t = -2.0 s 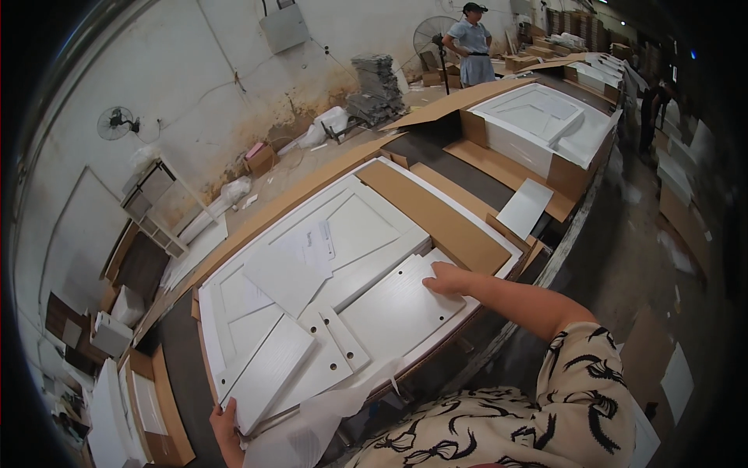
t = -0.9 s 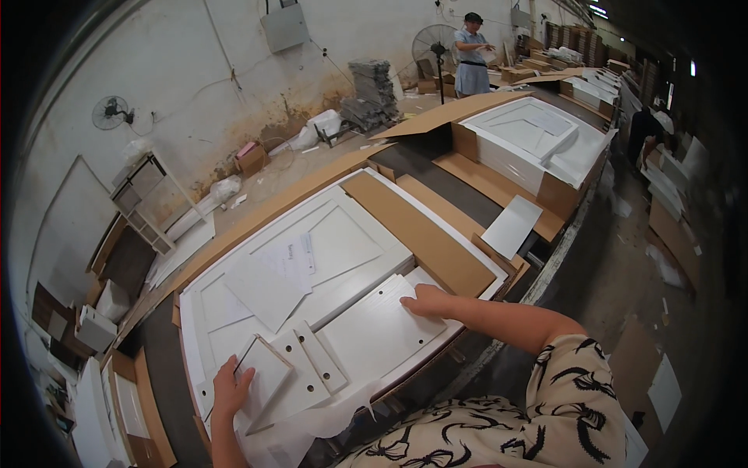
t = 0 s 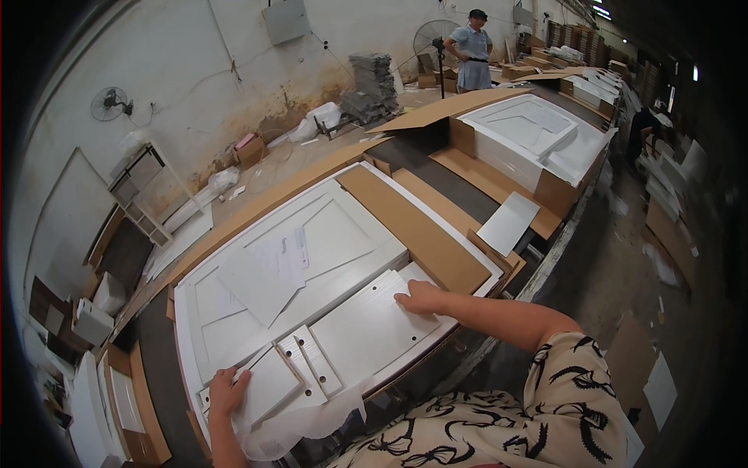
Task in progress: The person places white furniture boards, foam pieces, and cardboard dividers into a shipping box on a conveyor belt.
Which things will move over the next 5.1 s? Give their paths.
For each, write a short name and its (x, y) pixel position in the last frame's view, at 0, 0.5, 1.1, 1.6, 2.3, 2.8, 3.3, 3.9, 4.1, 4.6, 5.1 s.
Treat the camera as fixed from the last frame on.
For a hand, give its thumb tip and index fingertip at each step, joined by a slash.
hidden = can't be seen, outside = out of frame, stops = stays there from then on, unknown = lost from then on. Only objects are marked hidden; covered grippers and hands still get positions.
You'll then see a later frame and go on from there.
white grooved board: (264, 387) (265, 387) (265, 386) (266, 393) (244, 402) (244, 402) (244, 402) (282, 376) (343, 345) (379, 340) (286, 385)
left hand: (248, 375)/(237, 372) (245, 371)/(236, 374) (240, 364)/(231, 380) (242, 370)/(233, 387) (308, 385)/(306, 373) (335, 382)/(324, 359) (318, 401)/(298, 355) (295, 400)/(280, 338) (355, 369)/(343, 305) (388, 326)/(364, 294) (309, 361)/(298, 348)
right hand: (396, 296)/(412, 294) (396, 299)/(412, 293) (394, 291)/(412, 292) (389, 273)/(411, 281) (427, 300)/(416, 286) (418, 304)/(406, 285) (421, 307)/(407, 287) (418, 290)/(409, 276) (413, 256)/(409, 248) (410, 289)/(405, 280) (407, 301)/(404, 289)

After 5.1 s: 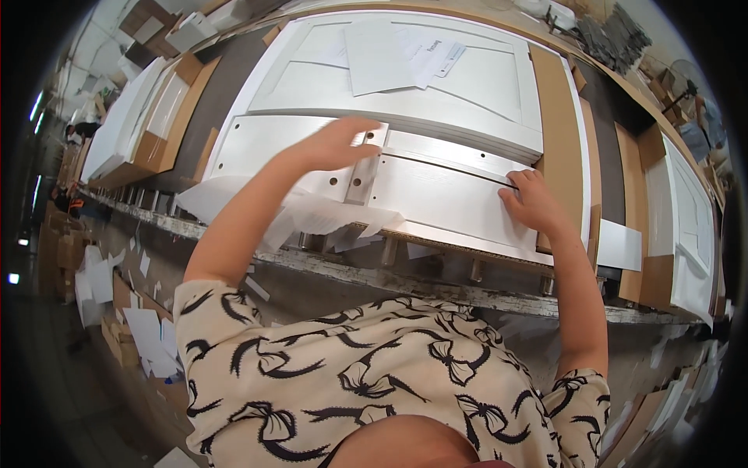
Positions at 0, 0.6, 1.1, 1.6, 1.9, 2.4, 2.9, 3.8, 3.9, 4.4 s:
small thin white panel: (619, 246) (619, 246) (619, 246) (619, 246) (559, 208) (563, 210) (681, 164) (685, 198) stops
left hand: (375, 153)/(375, 135) (367, 191)/(349, 177) (283, 173)/(277, 156) (283, 174)/(273, 163) (283, 177)/(267, 169) (278, 172)/(266, 163) (264, 177)/(254, 166) (174, 167)/(173, 160) (159, 182)/(158, 180) (171, 175)/(169, 170)
right hand: (505, 192)/(512, 180) (497, 188)/(502, 177) (394, 170)/(397, 153) (399, 162)/(399, 144) (547, 208)/(562, 221) (551, 221)/(545, 223) (676, 188)/(666, 186) (567, 186)/(559, 185) (509, 173)/(505, 172) (377, 185)/(390, 195)

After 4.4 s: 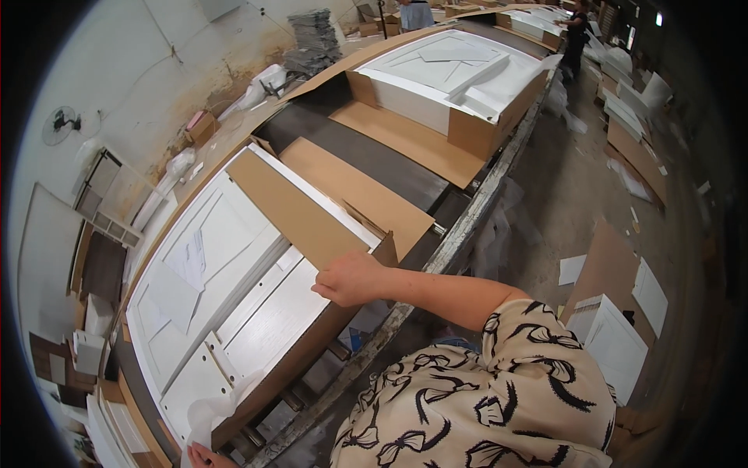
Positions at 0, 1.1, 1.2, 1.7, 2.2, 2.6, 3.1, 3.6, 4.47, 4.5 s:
left hand: (193, 446)/(188, 445) (196, 435)/(192, 432) (196, 435)/(192, 432) (197, 436)/(191, 433) (197, 438)/(193, 436) (185, 435)/(186, 435) (183, 436)/(185, 438) outside outside outside
right hand: (320, 290)/(334, 288) (313, 297)/(329, 295) (313, 298)/(329, 295) (310, 301)/(326, 299) (307, 307)/(322, 304) (287, 314)/(300, 310) (283, 317)/(291, 313) (232, 329)/(224, 315) (300, 464)/(301, 459) (300, 458)/(303, 454)

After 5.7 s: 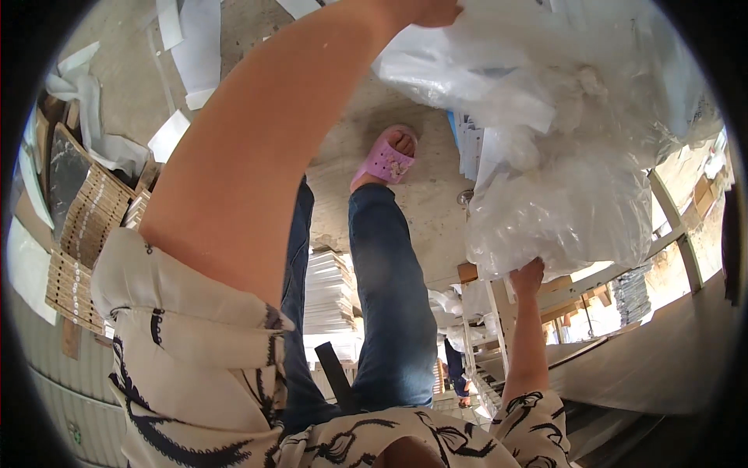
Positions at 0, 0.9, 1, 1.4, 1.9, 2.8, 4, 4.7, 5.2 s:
short white foam strip: hidden hidden hidden (498, 283) outside outside outside outside outside
long white foam strip: hidden hidden hidden hidden hidden hidden (595, 460) (606, 465) outside
left hand: (452, 7)/(443, 3) (436, 6)/outside outside outside (48, 369)/(45, 327) unknown
right hand: (513, 265)/(531, 258) (503, 283)/(514, 276) (503, 284)/(513, 278) (494, 292)/(507, 288) outside/(452, 453) outside/(615, 453) (597, 444)/(604, 436) (599, 443)/(606, 443) outside

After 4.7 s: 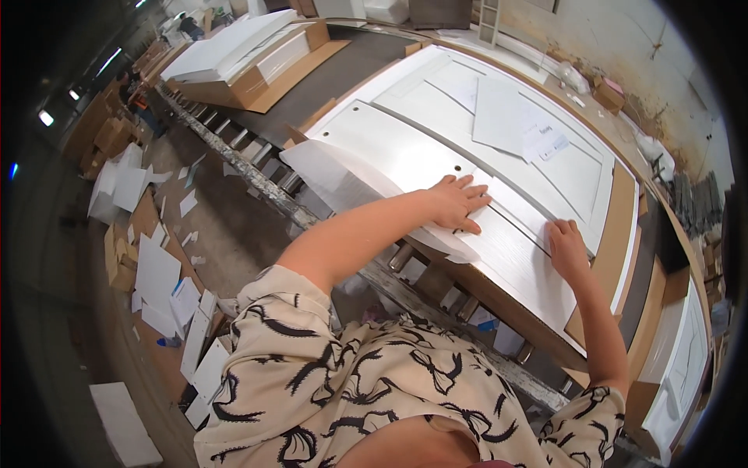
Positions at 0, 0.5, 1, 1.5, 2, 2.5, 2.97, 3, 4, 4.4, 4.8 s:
short white foam strip: (475, 185) (454, 185) stops
left hand: (480, 231)/(490, 197) (478, 225)/(486, 196) (481, 207)/(482, 199) (350, 330)/(349, 327) outside (430, 440)/(433, 438) (435, 439)/(442, 436) (433, 437)/(439, 436) outside outside outside
right hand: (555, 239)/(551, 225) (566, 300)/(572, 290) (533, 339)/(559, 326) (462, 338)/(462, 329) (442, 350)/(442, 350) (453, 343)/(455, 341) (454, 335)/(457, 331) (455, 335)/(457, 332) (494, 387)/(496, 384) (479, 395)/(483, 391) (455, 421)/(457, 418)

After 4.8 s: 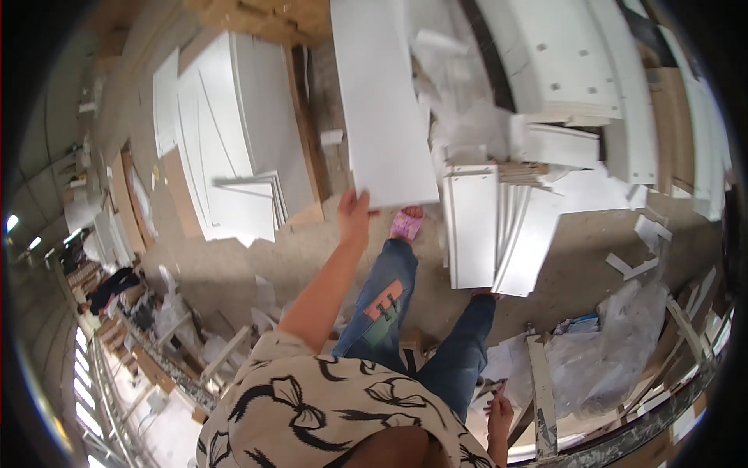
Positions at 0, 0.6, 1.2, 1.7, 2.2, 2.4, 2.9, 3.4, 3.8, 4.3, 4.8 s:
wide white foam sheet: (382, 99) hidden hidden hidden outside outside outside outside outside outside hidden
left hand: (367, 193)/(368, 192) outside/(562, 461) unknown
right hand: (496, 400)/(494, 397) outside outside outside outside outside outside outside outside (386, 403)/(376, 395) (457, 314)/(458, 295)

